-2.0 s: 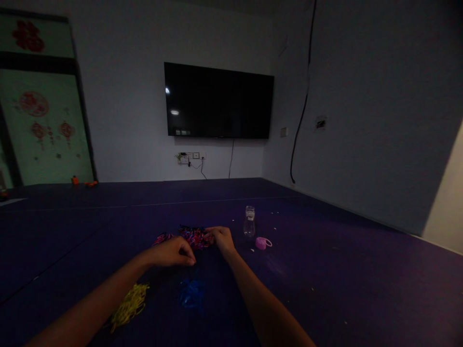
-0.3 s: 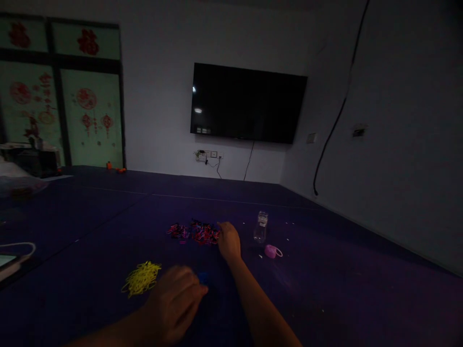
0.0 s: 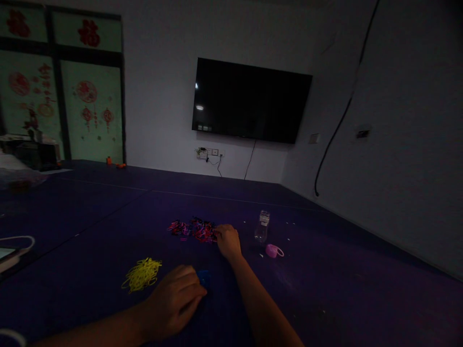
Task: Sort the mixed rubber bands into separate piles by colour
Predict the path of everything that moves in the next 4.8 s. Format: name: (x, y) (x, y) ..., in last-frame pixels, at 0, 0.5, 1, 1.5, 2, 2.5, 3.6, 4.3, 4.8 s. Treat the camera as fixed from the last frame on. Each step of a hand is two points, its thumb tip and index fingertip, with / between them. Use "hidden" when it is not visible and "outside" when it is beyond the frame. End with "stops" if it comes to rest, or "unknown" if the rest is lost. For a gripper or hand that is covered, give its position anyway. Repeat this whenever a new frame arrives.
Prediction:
left hand: (200, 295)/(210, 301) (194, 303)/(203, 311) (199, 305)/(204, 314) (199, 315)/(213, 317) (197, 314)/(209, 319) (199, 315)/(211, 318) (199, 318)/(208, 323) (200, 318)/(209, 323) (198, 309)/(212, 295)
right hand: (220, 234)/(212, 232) (218, 238)/(211, 235) (225, 233)/(214, 227) (219, 231)/(214, 233) (206, 228)/(203, 243) (203, 238)/(203, 244) (204, 237)/(204, 236) (213, 230)/(209, 230) (212, 238)/(206, 235)

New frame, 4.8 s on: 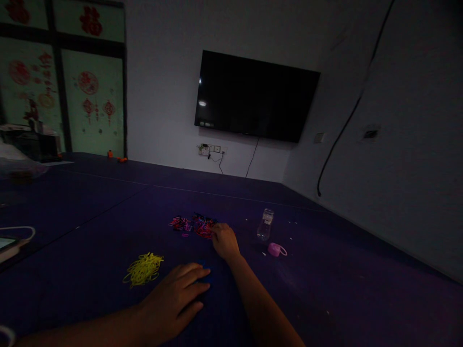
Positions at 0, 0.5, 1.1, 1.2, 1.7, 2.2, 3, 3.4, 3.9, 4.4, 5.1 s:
left hand: (199, 306)/(215, 292) (204, 298)/(212, 268) (201, 297)/(210, 268) (200, 296)/(210, 268) (199, 294)/(209, 269) (198, 296)/(209, 270) stops
right hand: (214, 235)/(208, 232) (214, 236)/(208, 234) (218, 231)/(211, 228) (219, 230)/(211, 227) (224, 230)/(218, 226) (221, 228)/(219, 228) (220, 228)/(219, 229) (221, 230)/(218, 231) (222, 231)/(218, 233) (222, 228)/(219, 230) (219, 227)/(217, 229)

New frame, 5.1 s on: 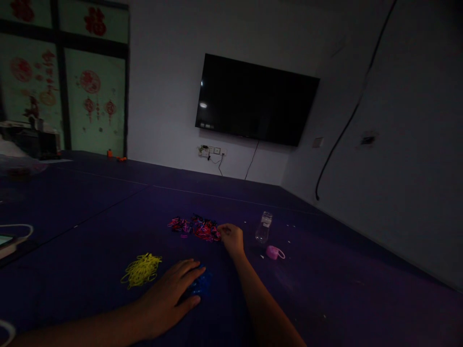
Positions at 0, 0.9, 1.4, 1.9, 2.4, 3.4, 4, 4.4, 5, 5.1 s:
left hand: (194, 298)/(208, 271) (195, 291)/(203, 260) stops
right hand: (218, 227)/(216, 230) (218, 231)/(210, 228) (215, 235)/(208, 231) (219, 235)/(211, 231) (217, 235)/(209, 229) (213, 235)/(207, 234) (217, 236)/(210, 235) (216, 237)/(210, 237) (220, 231)/(212, 229) (219, 230)/(213, 230)

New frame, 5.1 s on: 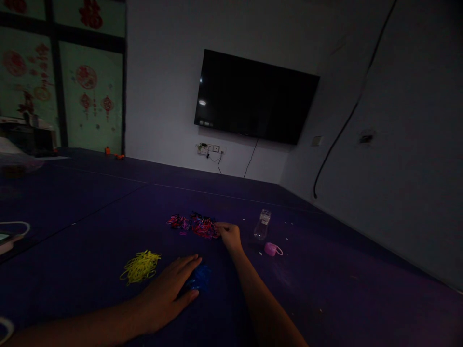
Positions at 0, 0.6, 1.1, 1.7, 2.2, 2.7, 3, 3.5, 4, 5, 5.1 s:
left hand: (193, 292)/(203, 261) (191, 288)/(199, 252) (192, 293)/(202, 263) (192, 294)/(202, 264) (192, 294)/(203, 263) (191, 288)/(197, 249) (191, 288)/(196, 248) (192, 292)/(199, 253) (191, 293)/(199, 255) unknown
right hand: (218, 229)/(212, 228) (205, 234)/(199, 241) (200, 237)/(195, 231) (206, 232)/(198, 227) (220, 227)/(215, 223) (201, 239)/(200, 241) (198, 253)/(194, 254) (225, 224)/(221, 220) (215, 233)/(211, 226) (210, 233)/(206, 229) (210, 233)/(206, 229)

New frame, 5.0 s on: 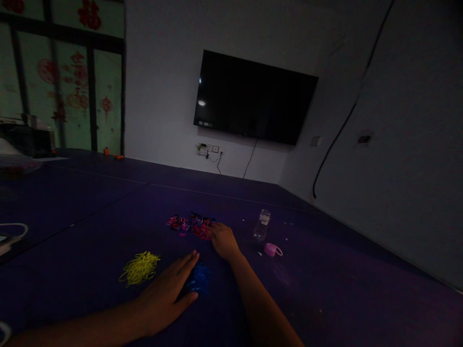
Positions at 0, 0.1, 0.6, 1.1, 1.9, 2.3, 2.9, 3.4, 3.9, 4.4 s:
right hand: (210, 234)/(206, 229) (210, 234)/(206, 229) (218, 225)/(214, 223) (215, 232)/(208, 226) (220, 234)/(212, 230) (221, 228)/(215, 225) (217, 234)/(212, 228) (219, 231)/(212, 231) (216, 227)/(213, 232) (211, 225)/(209, 231)

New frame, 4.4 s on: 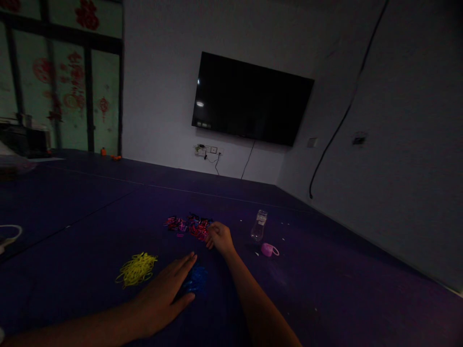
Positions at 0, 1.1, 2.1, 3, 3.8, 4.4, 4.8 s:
right hand: (208, 226)/(207, 232) (200, 233)/(195, 236) (199, 227)/(195, 222) (208, 219)/(204, 230) (212, 225)/(207, 227) (217, 222)/(214, 222) (216, 223)/(214, 218)

